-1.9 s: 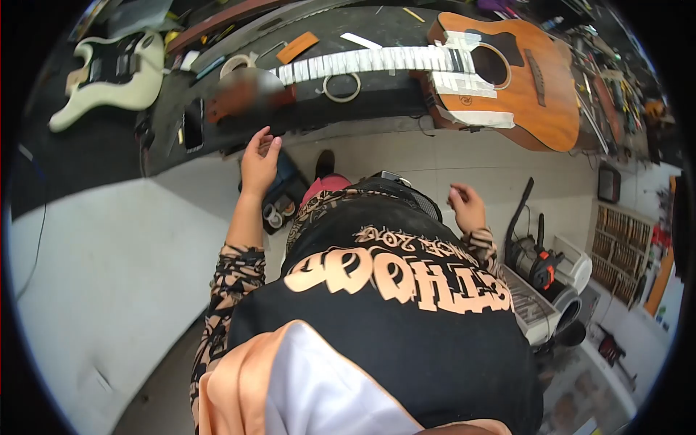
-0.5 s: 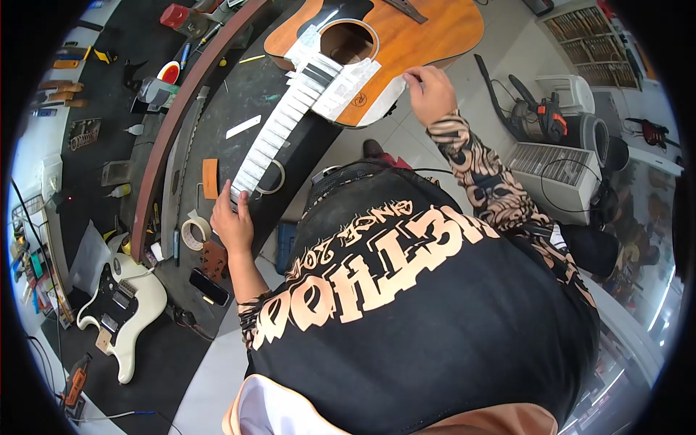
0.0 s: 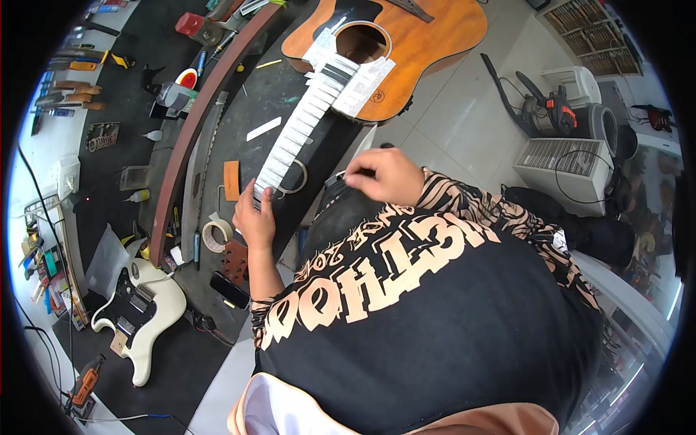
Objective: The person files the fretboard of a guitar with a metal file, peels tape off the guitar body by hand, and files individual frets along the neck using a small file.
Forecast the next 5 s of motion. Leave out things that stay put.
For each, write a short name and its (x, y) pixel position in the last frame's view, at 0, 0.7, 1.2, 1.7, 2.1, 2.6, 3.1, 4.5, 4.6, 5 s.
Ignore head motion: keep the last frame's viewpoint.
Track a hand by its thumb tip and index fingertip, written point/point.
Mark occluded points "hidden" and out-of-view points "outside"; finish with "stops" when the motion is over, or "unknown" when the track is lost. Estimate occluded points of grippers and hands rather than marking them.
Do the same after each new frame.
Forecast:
long wide masking tape strip: (364, 145) (361, 144) (362, 106) (361, 103) (367, 84) (355, 79) (367, 82) stops
left hand: (267, 189)/(252, 181) (267, 226)/(240, 216) (282, 241)/(257, 231) (280, 244)/(255, 237) (280, 256)/(255, 251) (284, 239)/(258, 232) (296, 197)/(264, 177) (276, 248)/(250, 238) (275, 249)/(249, 239) (253, 239)/(232, 228)
right hand: (351, 181)/(350, 177) (381, 128)/(383, 120) (379, 68)/(382, 63) (342, 68)/(339, 57) (326, 71)/(307, 54) (368, 90)/(370, 68) (333, 112)/(326, 72) (332, 168)/(302, 149) (332, 172)/(302, 151) (342, 200)/(321, 173)

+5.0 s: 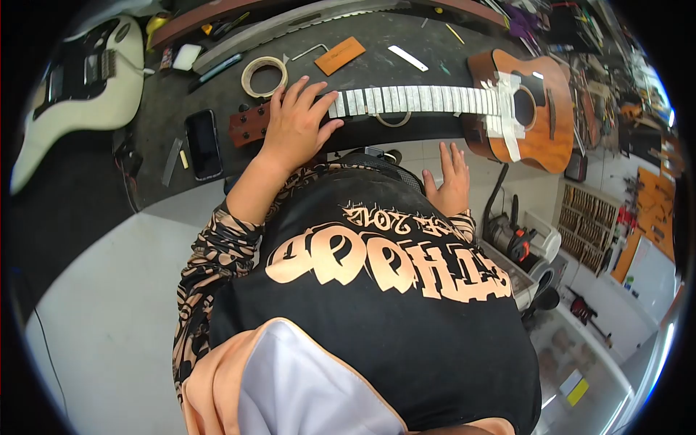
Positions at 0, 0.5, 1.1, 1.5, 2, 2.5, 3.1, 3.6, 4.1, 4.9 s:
left hand: (335, 122)/(335, 92) (337, 116)/(335, 91) (372, 113)/(370, 86) (435, 111)/(432, 86) (484, 113)/(480, 88) (493, 114)/(488, 88) (451, 111)/(451, 80) (394, 113)/(390, 76) (347, 119)/(340, 86) (403, 137)/(414, 94)
right hand: (427, 172)/(442, 142) (424, 192)/(447, 168) (442, 198)/(466, 176) (476, 229)/(499, 216) (478, 254)/(499, 249) unknown

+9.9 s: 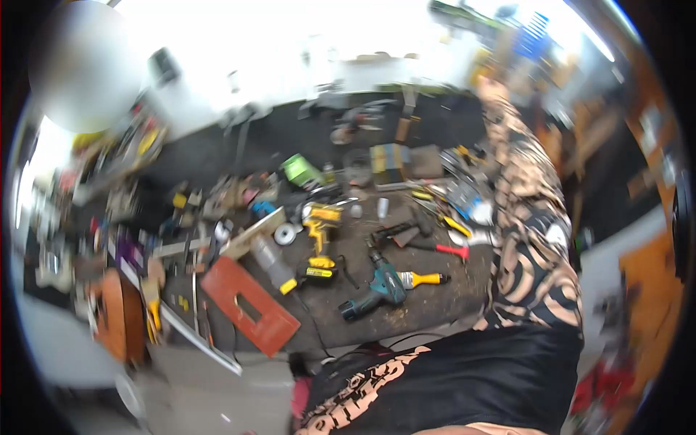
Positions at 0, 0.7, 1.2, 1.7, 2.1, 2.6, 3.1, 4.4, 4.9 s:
metal file with wooden handle: hidden (463, 157) (211, 338) (100, 337) (85, 295) (89, 304) (103, 326) (100, 321) (98, 316)
left hand: (255, 434)/(245, 433) outside outside (158, 429)/(157, 428) (140, 420)/(140, 421) (115, 394)/(117, 395) (93, 350)/(93, 347) (95, 329)/(94, 318) (97, 328)/(97, 316)
right hand: (470, 76)/(478, 80) (451, 159)/(445, 152) (209, 337)/(207, 336) (111, 351)/(114, 352) (92, 308)/(95, 300) (91, 310)/(92, 308) (104, 330)/(107, 333) (99, 331)/(100, 326) (100, 327)/(96, 318)

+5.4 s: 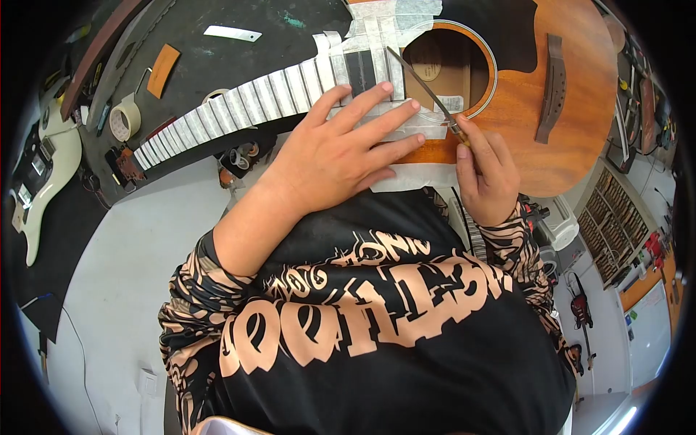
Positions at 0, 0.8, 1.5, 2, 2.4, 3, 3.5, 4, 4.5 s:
metal file with wooden handle: (433, 97) (425, 96) (423, 94) (426, 74) (412, 79) (430, 96) (442, 92) (456, 92) (419, 102)
narrow masking tape strip: (381, 63) (381, 63) (381, 63) (381, 63) (381, 63) (381, 63) (381, 63) (380, 86) (374, 118)
left hand: (385, 176)/(420, 135) (379, 168)/(414, 127) (377, 168)/(410, 121) (379, 169)/(409, 122) (381, 171)/(408, 124) (377, 172)/(403, 123) (357, 44)/(352, 15) (362, 65)/(368, 46) (359, 174)/(364, 156)
right hand: (460, 147)/(457, 116) (450, 142)/(442, 105) (447, 140)/(439, 108) (461, 125)/(444, 92) (448, 129)/(432, 94) (457, 149)/(450, 117) (459, 148)/(458, 116) (468, 150)/(469, 119) (444, 152)/(438, 117)

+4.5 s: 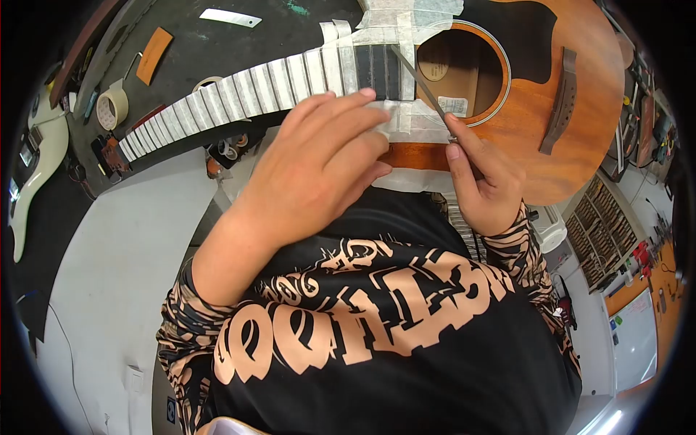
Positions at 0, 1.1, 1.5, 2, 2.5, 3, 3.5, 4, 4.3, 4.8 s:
metal file with wooden handle: (430, 97) (427, 88) (406, 72) (423, 99) (388, 63) (408, 106) (402, 81) (368, 56) (396, 96) (383, 55)
left hand: (366, 165)/(376, 147) (370, 138)/(366, 101) (370, 138)/(363, 104) (362, 146)/(360, 101) (360, 142)/(356, 104) unknown
right hand: (452, 148)/(449, 113) (449, 141)/(445, 107) (431, 131)/(426, 93) (445, 152)/(441, 117) (422, 128)/(415, 91) (425, 163)/(423, 127) (424, 141)/(417, 102) (399, 124)/(388, 80) (412, 153)/(410, 115) (413, 132)/(398, 90)

